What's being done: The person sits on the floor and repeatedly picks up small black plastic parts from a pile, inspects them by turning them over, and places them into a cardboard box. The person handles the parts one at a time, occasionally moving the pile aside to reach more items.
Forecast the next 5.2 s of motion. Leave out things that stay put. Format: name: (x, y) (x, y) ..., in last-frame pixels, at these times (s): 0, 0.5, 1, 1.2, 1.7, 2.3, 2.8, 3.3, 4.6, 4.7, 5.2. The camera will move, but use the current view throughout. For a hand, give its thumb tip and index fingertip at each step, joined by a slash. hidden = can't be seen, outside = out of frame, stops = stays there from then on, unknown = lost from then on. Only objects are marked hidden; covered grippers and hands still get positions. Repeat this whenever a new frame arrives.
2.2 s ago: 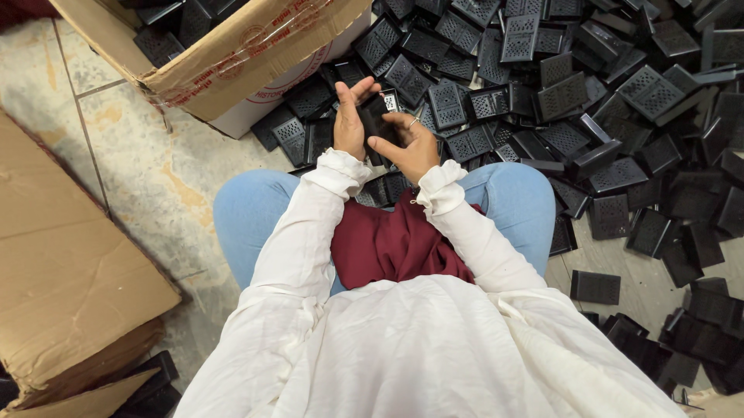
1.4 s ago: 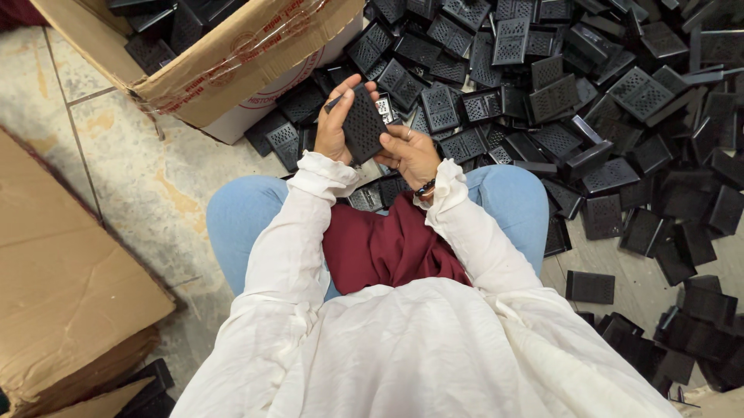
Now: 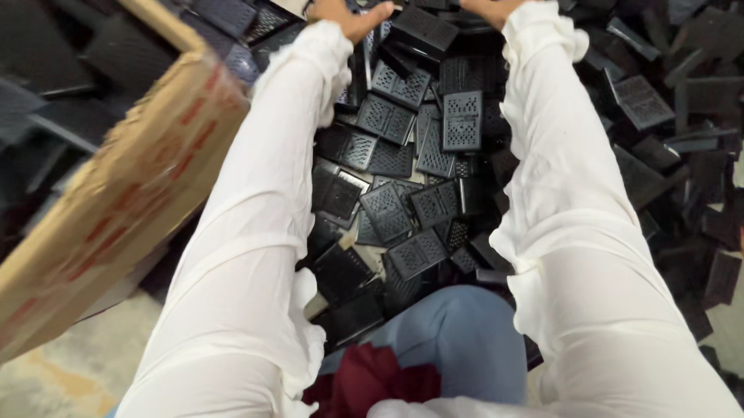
bunch of black plastic parts: (418, 33) (411, 81) (415, 193) (398, 252) hidden hidden hidden hidden hidden hidden hidden
bunch of black plastic parts: hidden hidden hidden hidden (397, 155) (399, 163) (351, 222) hidden hidden hidden hidden
black plastic case half: hidden hidden hidden hidden hidden hidden hidden (460, 205) (257, 271) (275, 284) (285, 269)
black plastic case half: hidden hidden hidden hidden hidden hidden hidden hidden (362, 219) (360, 219) (317, 299)
left hand: (402, 12)/outside (390, 83)/(380, 50) (384, 189)/(391, 153) (365, 251)/(378, 215) (376, 162)/(352, 101) (392, 182)/(384, 152) (333, 226)/(327, 200) (382, 365)/(372, 318) (231, 257)/(271, 246) (249, 270)/(293, 258) (259, 249)/(288, 232)

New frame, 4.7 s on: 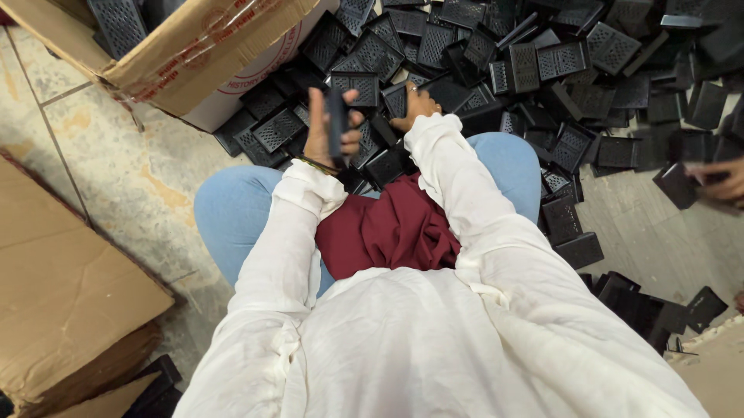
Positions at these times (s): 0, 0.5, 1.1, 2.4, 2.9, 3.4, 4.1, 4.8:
black plastic case half: (335, 121) (338, 127) (339, 121) (340, 114) (325, 44) hidden hidden hidden
black plastic case half: (400, 100) (368, 128) (359, 116) (343, 115) (325, 44) hidden hidden hidden
black plastic case half: hidden hidden hidden (93, 150) (93, 150) (93, 150) (112, 139) (179, 146)
black plastic case half: hidden hidden hidden (162, 125) (162, 125) (162, 125) (162, 125) (176, 146)
left hand: (318, 99)/(350, 102) (322, 100)/(343, 96) (313, 91)/(344, 80) (324, 90)/(329, 71) (337, 72)/(318, 84) (71, 57)/(32, 68) (153, 143)/(100, 144) (208, 155)/(182, 152)
right hand: (388, 122)/(407, 75) (358, 140)/(352, 118) (351, 132)/(365, 97) (369, 122)/(364, 110) (387, 112)/(387, 104) (381, 129)/(382, 123) (395, 147)/(397, 138) (384, 148)/(386, 141)

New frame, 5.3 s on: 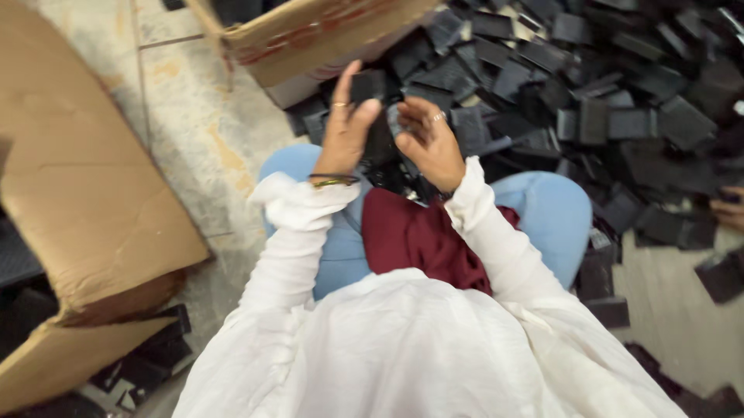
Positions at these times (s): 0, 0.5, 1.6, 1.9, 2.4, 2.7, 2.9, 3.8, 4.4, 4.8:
black plastic case half: (370, 99) (413, 117) (425, 127) (417, 124) (435, 95) hidden hidden hidden hidden hidden
black plastic case half: (372, 110) (449, 120) (432, 130) (420, 124) (438, 95) hidden hidden hidden hidden hidden
black plastic case half: hidden hidden hidden hidden hidden (417, 154) (415, 154) (405, 127) (397, 122) (400, 121)
black plastic case half: hidden hidden hidden hidden hidden hidden hidden (502, 125) (410, 123) (412, 122)
left hand: (372, 106)/(353, 69) (387, 95)/(404, 80) (409, 112)/(417, 100) (398, 97)/(415, 90) (424, 107)/(417, 105) unknown
right hand: (400, 141)/(409, 107) (431, 145)/(444, 118) (414, 147)/(431, 121) (433, 137)/(430, 126) (455, 128)/(451, 123) (444, 136)/(453, 126) (410, 160)/(422, 146) (491, 127)/(516, 104) (402, 144)/(413, 122) (404, 144)/(413, 121)

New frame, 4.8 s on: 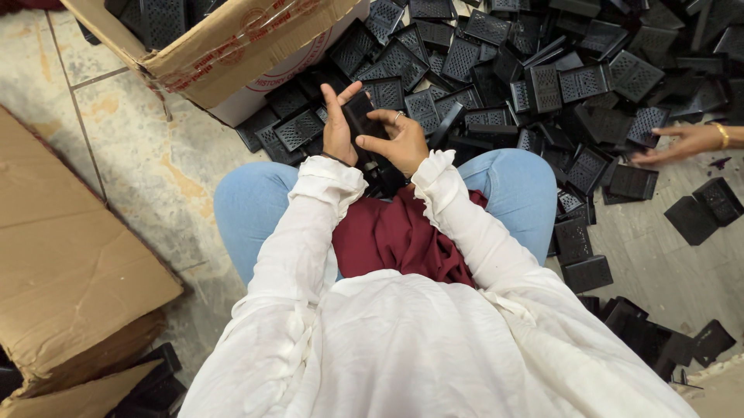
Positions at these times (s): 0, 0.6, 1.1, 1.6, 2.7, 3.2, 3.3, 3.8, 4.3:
black plastic case half: (356, 118) (360, 112) (394, 133) hidden hidden hidden hidden hidden hidden
black plastic case half: (366, 118) (360, 112) (394, 133) hidden hidden hidden hidden hidden hidden
black plastic case half: hidden hidden hidden (393, 139) (324, 121) (334, 124) (338, 126) (366, 133) (347, 118)
black plastic case half: hidden (382, 94) (382, 94) (382, 94) (364, 94) (392, 99) (400, 111) (385, 101) (369, 116)
left hand: (333, 93)/(359, 86) (342, 87)/(358, 78) (394, 151)/(393, 139) (327, 19)/(302, 12) (309, 81)/(288, 75) (338, 88)/(322, 81) (341, 91)/(326, 84) (374, 102)/(377, 107) (313, 85)/(355, 81)
right hand: (362, 142)/(367, 117) (388, 123)/(383, 115) (411, 108)/(406, 100) (386, 140)/(398, 124) (357, 107)/(360, 69) (378, 110)/(390, 85) (389, 113)/(403, 98) (399, 112)/(416, 92) (367, 141)/(374, 110)

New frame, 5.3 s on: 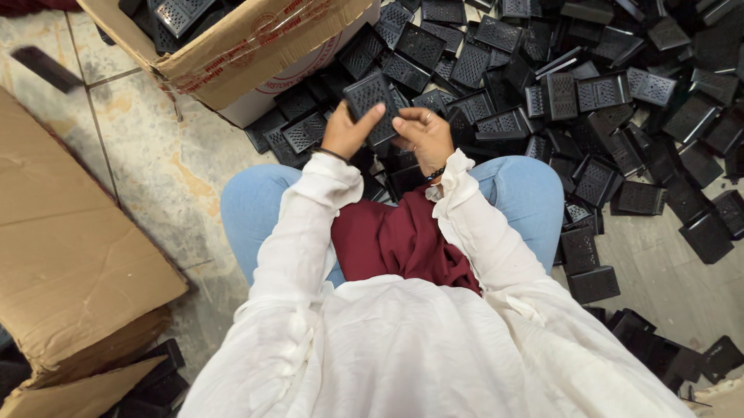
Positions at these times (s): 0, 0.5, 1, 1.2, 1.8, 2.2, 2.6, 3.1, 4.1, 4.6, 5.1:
black plastic case half: hidden hidden (381, 150) (381, 136) (337, 103) (370, 133) (357, 118) (362, 121) (369, 122) (376, 97) hidden
black plastic case half: hidden hidden hidden hidden (392, 111) (393, 118) (382, 112) (374, 118) (371, 124) (376, 97) hidden
right hand: (401, 120)/(401, 113) (400, 117)/(403, 111) (388, 164)/(382, 141) (383, 137)/(391, 127) (387, 126)/(391, 102) (398, 116)/(403, 93) (372, 130)/(385, 106) (364, 141)/(378, 114) (373, 132)/(377, 109) (403, 108)/(394, 99) (369, 147)/(375, 134)

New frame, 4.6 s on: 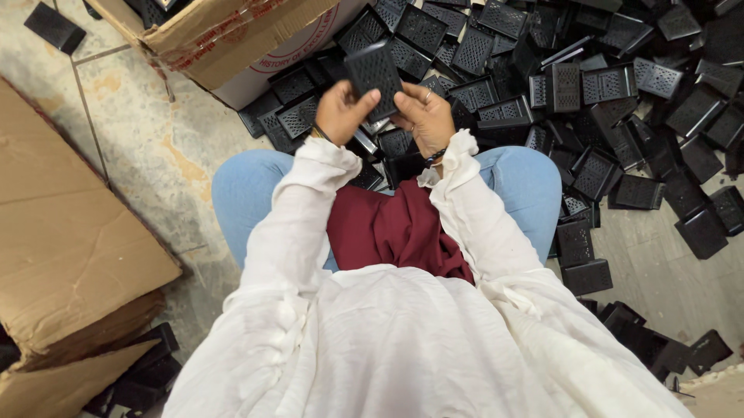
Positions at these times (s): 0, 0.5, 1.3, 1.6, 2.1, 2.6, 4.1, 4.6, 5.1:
black plastic case half: hidden (369, 119) (345, 117) (356, 125) (371, 139) (359, 120) (365, 103) (344, 94) hidden
black plastic case half: hidden hidden hidden (470, 47) (418, 71) (391, 95) (367, 103) (344, 94) hidden
left hand: (373, 76)/(371, 72) (322, 19)/(275, 17) (342, 87)/(331, 80) (355, 92)/(347, 86) (376, 91)/(383, 101) (368, 87)/(371, 88) (352, 73)/(362, 60) (328, 63)/(331, 57) (247, 50)/(272, 44)
right hand: (402, 94)/(393, 85) (366, 134)/(373, 121) (400, 108)/(418, 86) (441, 69)/(462, 33) (423, 72)/(433, 78) (384, 113)/(416, 61) (380, 115)/(381, 94) (366, 109)/(365, 82) (334, 21)/outside

